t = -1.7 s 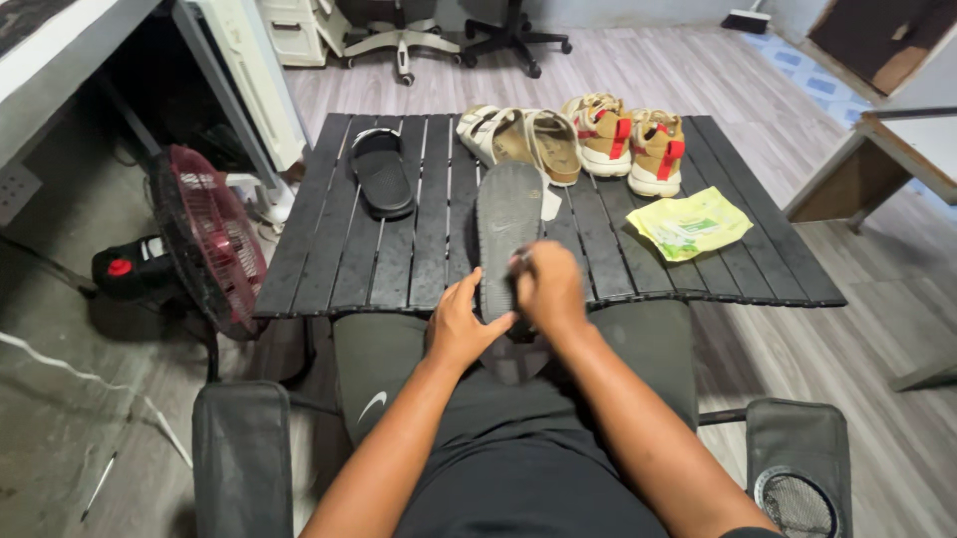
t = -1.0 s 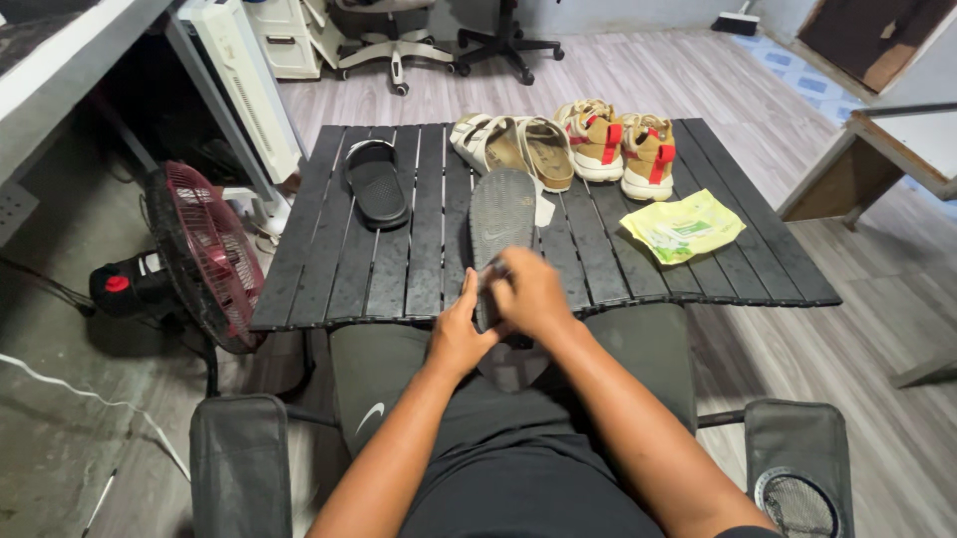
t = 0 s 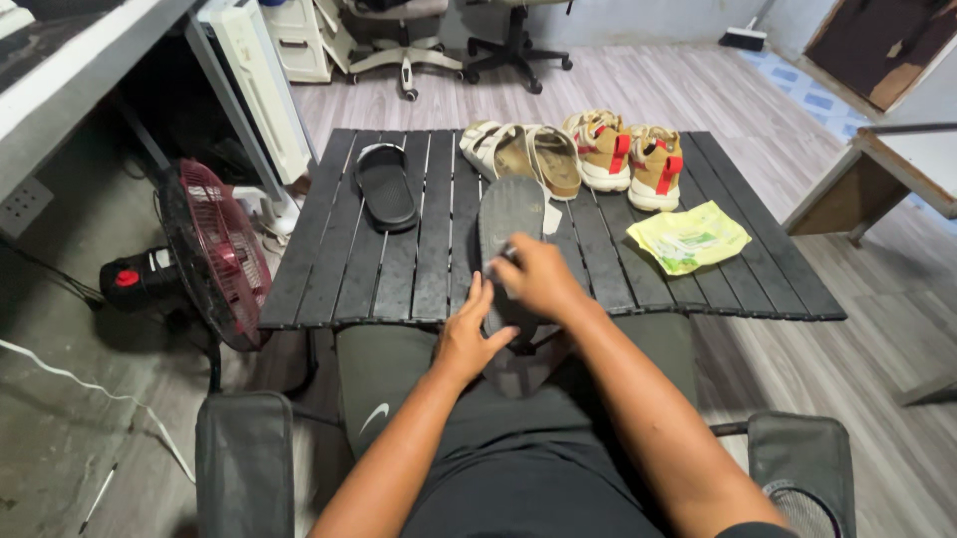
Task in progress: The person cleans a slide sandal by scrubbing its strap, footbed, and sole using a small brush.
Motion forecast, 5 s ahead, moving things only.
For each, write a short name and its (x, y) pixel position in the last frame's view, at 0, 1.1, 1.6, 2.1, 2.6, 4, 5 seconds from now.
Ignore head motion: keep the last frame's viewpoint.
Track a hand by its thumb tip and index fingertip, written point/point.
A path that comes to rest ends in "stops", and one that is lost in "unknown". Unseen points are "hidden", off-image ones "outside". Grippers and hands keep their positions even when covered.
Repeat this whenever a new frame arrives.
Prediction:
black slide sandal: (510, 260) (507, 260) (507, 261) (508, 261) (506, 265) (504, 262) (478, 300)
small black-handled brush: (504, 256) (527, 258) (525, 229) (487, 251) (515, 262) (531, 277) (526, 300)
left hand: (514, 336)/(487, 280) (514, 331)/(499, 289) (515, 333)/(501, 293) (515, 333)/(501, 296) (515, 334)/(504, 297) (511, 339)/(473, 279) (511, 377)/(497, 326)
right hand: (499, 263)/(512, 259) (522, 265)/(534, 258) (518, 230)/(530, 226) (488, 262)/(496, 252) (515, 272)/(518, 261) (527, 271)/(543, 271) (521, 302)/(526, 293)

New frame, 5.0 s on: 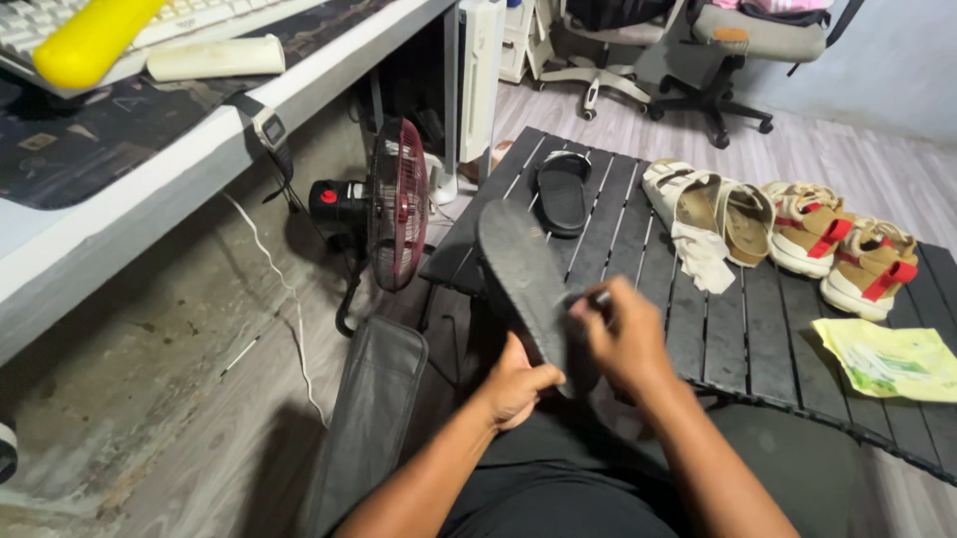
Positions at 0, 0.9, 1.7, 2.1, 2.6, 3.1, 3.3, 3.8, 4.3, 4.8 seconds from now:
black slide sandal: (534, 296) (531, 303) (574, 308) (574, 308) (576, 305) (574, 312) (572, 315) (569, 306) stops
small black-handled brush: (588, 303) (558, 284) (575, 295) (604, 269) (566, 311) (572, 312) (576, 311) (568, 279) (553, 314) (570, 308)
left hand: (556, 377)/(549, 324) (529, 359)/(533, 316) (543, 360)/(555, 328) (543, 362)/(550, 338) (544, 361)/(548, 329) (556, 344)/(547, 289) (567, 325)/(578, 294) (570, 284)/(566, 266) (555, 324)/(549, 307) (569, 318)/(568, 304)
right hand: (582, 304)/(588, 296) (561, 273)/(570, 272) (563, 308)/(571, 297) (601, 281)/(599, 269) (591, 314)/(582, 299) (565, 319)/(572, 305) (562, 322)/(578, 310) (545, 356)/(623, 261) (548, 355)/(632, 260) (550, 354)/(631, 259)

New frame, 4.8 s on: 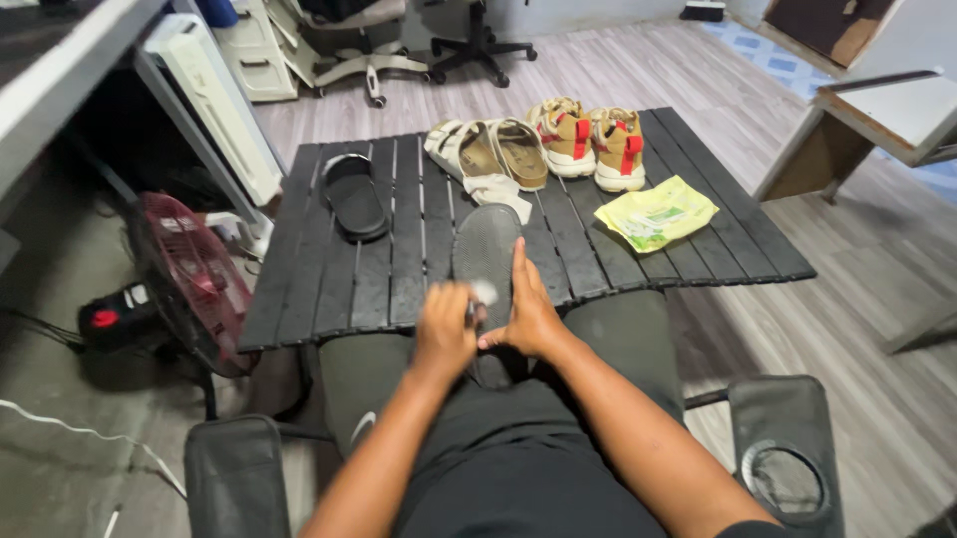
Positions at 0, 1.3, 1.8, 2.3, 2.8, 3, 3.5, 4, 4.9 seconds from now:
small black-handled brush: (478, 300) (493, 239) (501, 239) (494, 232) (495, 253) (502, 243) (496, 241) (492, 217) (516, 240)
left hand: (481, 310)/(475, 298) (482, 240)/(485, 226) (494, 241)/(495, 227) (477, 236)/(488, 221) (473, 262)/(489, 244) (483, 258)/(495, 242) (478, 260)/(490, 241) (479, 226)/(490, 207) (511, 241)/(511, 228)

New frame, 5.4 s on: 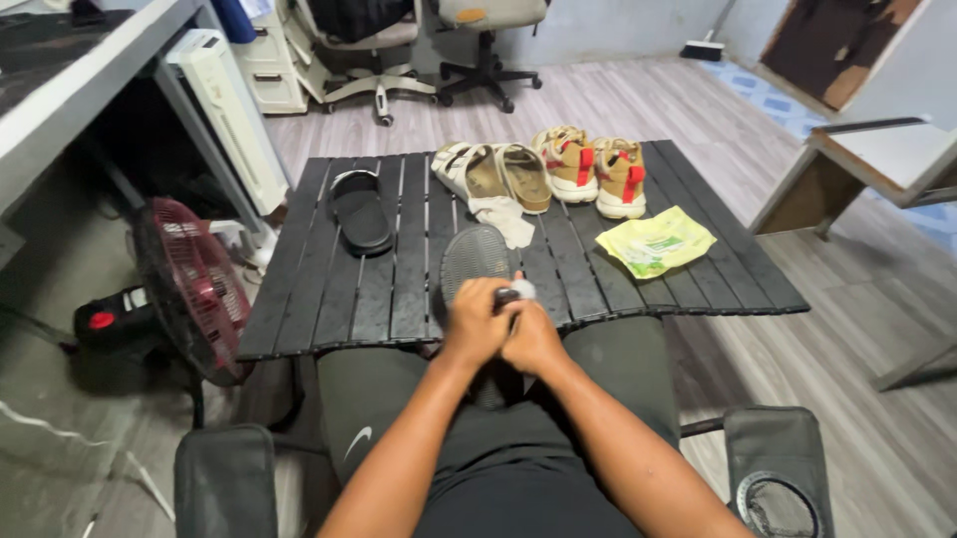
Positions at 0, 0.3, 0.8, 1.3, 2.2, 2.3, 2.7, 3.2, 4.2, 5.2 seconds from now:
small black-handled brush: (513, 293) (482, 305) (475, 289) (481, 239) (459, 243) (462, 228) (448, 299) (446, 287) (478, 237) (508, 301)
left hand: (525, 307)/(515, 285) (491, 314)/(474, 299) (491, 311)/(442, 274) (492, 321)/(431, 264) (492, 321)/(429, 262) (492, 321)/(429, 262) (489, 319)/(425, 259) (492, 322)/(427, 263) (489, 320)/(424, 262) (486, 325)/(446, 264)
right hand: (485, 331)/(495, 300) (479, 338)/(529, 257) (471, 304)/(467, 276) (471, 259)/(473, 252) (448, 275)/(445, 263) (457, 233)/(458, 221) (467, 308)/(450, 292) (451, 294)/(446, 276) (473, 258)/(470, 245) (504, 309)/(513, 296)

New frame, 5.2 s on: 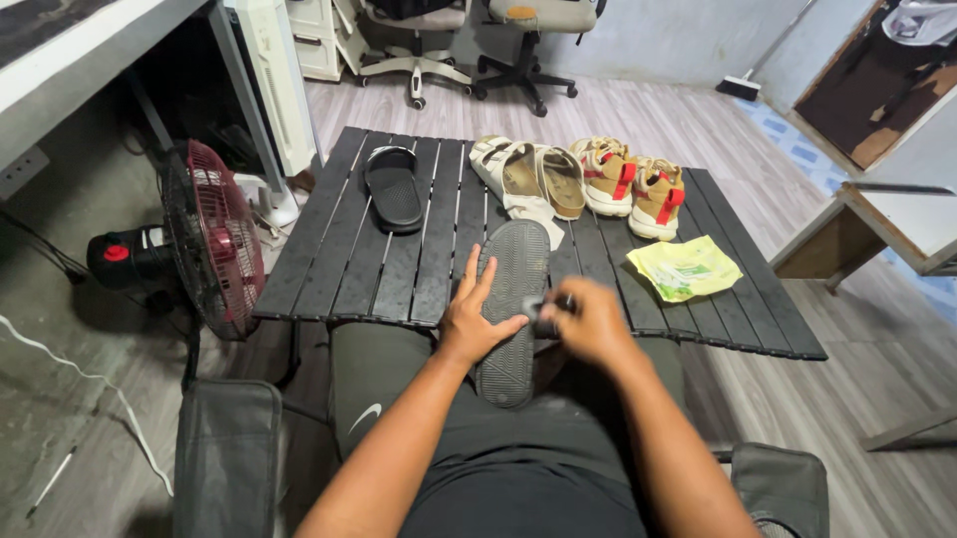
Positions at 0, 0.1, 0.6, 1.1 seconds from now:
small black-handled brush: (549, 305) (554, 261) (533, 221) (504, 224)
left hand: (522, 324)/(492, 258) (524, 324)/(492, 259) (524, 324)/(470, 249) (530, 322)/(466, 254)
right hand: (544, 312)/(555, 300) (550, 262)/(563, 255) (521, 232)/(523, 228) (500, 241)/(504, 227)

